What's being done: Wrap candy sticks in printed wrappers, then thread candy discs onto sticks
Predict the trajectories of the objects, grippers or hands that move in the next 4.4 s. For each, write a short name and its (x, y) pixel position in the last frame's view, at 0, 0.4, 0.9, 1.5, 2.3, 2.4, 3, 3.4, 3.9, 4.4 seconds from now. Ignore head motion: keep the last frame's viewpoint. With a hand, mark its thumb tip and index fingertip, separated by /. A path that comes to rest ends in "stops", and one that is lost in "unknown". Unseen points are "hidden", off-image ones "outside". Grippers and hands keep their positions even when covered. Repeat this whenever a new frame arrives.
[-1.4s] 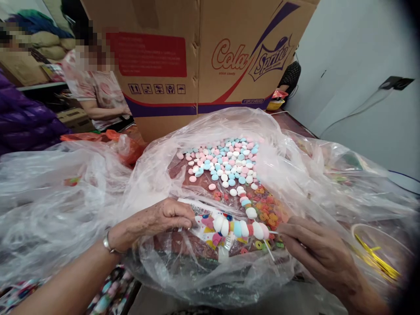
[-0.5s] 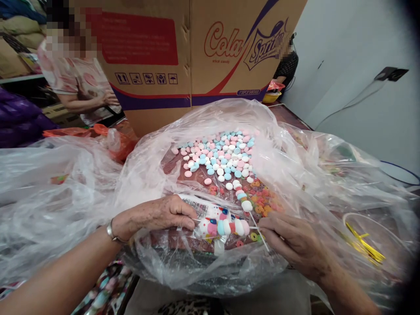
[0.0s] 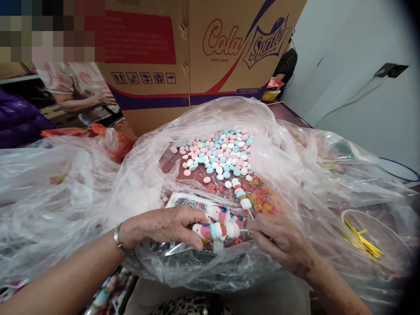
pastel candy skewer: (217, 230) (207, 236) (217, 235) (206, 221) (197, 211) (194, 208) (191, 199) (193, 193) (212, 196) hidden
printed clear candy wrapper: (202, 231) (203, 236) (217, 235) (186, 213) (192, 205) (192, 205) (191, 199) (194, 194) (212, 196) hidden
left hand: (207, 252)/(211, 244) (219, 266)/(216, 246) (229, 260)/(237, 227) (174, 203)/(176, 191) (207, 191)/(206, 201) (213, 199)/(210, 203) (213, 199)/(213, 200) (220, 212)/(230, 229) (231, 233)/(232, 247) (220, 235)/(223, 242)
right hand: (255, 226)/(249, 237) (241, 236)/(240, 248) (238, 236)/(236, 248) (240, 234)/(238, 250) (223, 232)/(217, 239) (218, 228)/(215, 238) (219, 233)/(212, 241) (218, 233)/(212, 246) (217, 213)/(218, 225) (218, 239)/(212, 241)

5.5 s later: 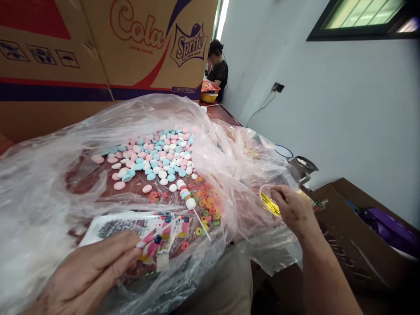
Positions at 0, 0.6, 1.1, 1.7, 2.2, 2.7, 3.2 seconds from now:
pastel candy skewer: hidden hidden (114, 284) (134, 292) (129, 284) (106, 314) hidden
printed clear candy wrapper: (144, 243) (137, 239) (121, 276) (137, 287) (132, 278) (108, 313) hidden
gold twist tie: hidden hidden (296, 183) (167, 237) (153, 232) hidden hidden
left hand: (122, 253)/(136, 241) (135, 248)/(133, 268) (142, 249)/(142, 254) (162, 243)/(162, 258) (153, 233)/(150, 243) (149, 296)/(155, 292) (149, 236)/(162, 236)
right hand: (269, 193)/(265, 198) (273, 203)/(271, 204) (289, 189)/(284, 186) (171, 237)/(164, 249) (162, 238)/(155, 242) (157, 281)/(154, 288) (165, 227)/(163, 239)

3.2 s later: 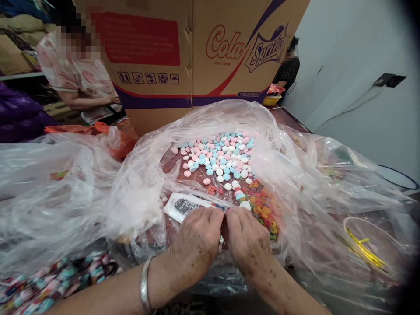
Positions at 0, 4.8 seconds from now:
left hand: (215, 221)/(224, 226) (201, 242)/(202, 241)
right hand: (229, 219)/(224, 228) (215, 251)/(212, 243)

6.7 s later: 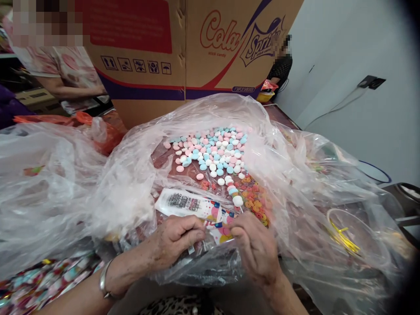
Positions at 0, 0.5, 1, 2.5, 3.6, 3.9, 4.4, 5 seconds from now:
pastel candy skewer: (233, 191) (233, 189) (228, 212) (219, 233) (217, 229) (210, 232) (210, 233) (208, 239)
printed clear candy wrapper: (207, 231) (193, 221) (190, 220) (188, 234) (186, 229) (186, 233) (190, 239) (192, 241)
left hand: (204, 232)/(200, 246) (184, 215)/(184, 225) (181, 215)/(181, 223) (186, 226)/(179, 238) (185, 229)/(170, 237) (189, 224)/(180, 234) (203, 247)/(203, 241) (200, 262)/(202, 244)
right hand: (238, 225)/(233, 234) (255, 211)/(249, 216) (270, 224)/(265, 230) (261, 227)/(253, 231) (259, 228)/(251, 229) (252, 230)/(246, 235) (251, 230)/(245, 235) (249, 234)/(244, 244)

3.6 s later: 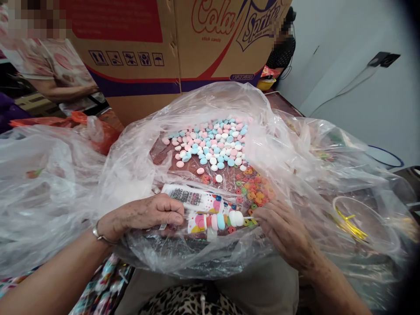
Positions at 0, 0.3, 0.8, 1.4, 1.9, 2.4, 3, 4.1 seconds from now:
pastel candy skewer: (219, 221) (212, 225) (213, 226) (211, 233) (207, 236) (202, 235) (205, 243) (194, 257)
printed clear candy wrapper: (187, 223) (188, 227) (192, 233) (194, 234) (206, 235) (197, 237) (204, 243) (193, 257)
left hand: (186, 223)/(172, 231) (190, 218)/(181, 228) (204, 240)/(205, 234) (203, 254)/(205, 237) (227, 263)/(223, 246) (204, 265)/(203, 245) (224, 227)/(214, 242) (223, 236)/(222, 241)
right hand: (261, 219)/(253, 221) (253, 222)/(248, 226) (253, 222)/(247, 227) (250, 226)/(246, 235) (226, 235)/(225, 243) (235, 228)/(232, 234) (242, 221)/(240, 228) (217, 236)/(213, 230)

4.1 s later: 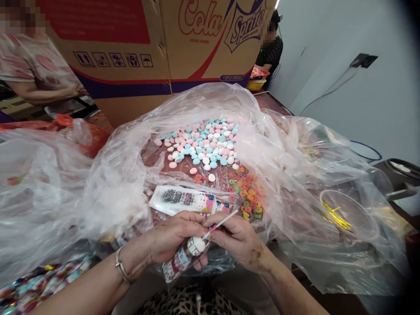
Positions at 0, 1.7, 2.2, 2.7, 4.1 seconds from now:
pastel candy skewer: (184, 256) hidden hidden (217, 234) (189, 252)
printed clear candy wrapper: (184, 256) hidden hidden (221, 234) (191, 252)
right hand: (209, 234)/(205, 229) (338, 216)/(335, 215) (344, 214)/(332, 208) (363, 208)/(348, 206) (223, 252)/(215, 252)

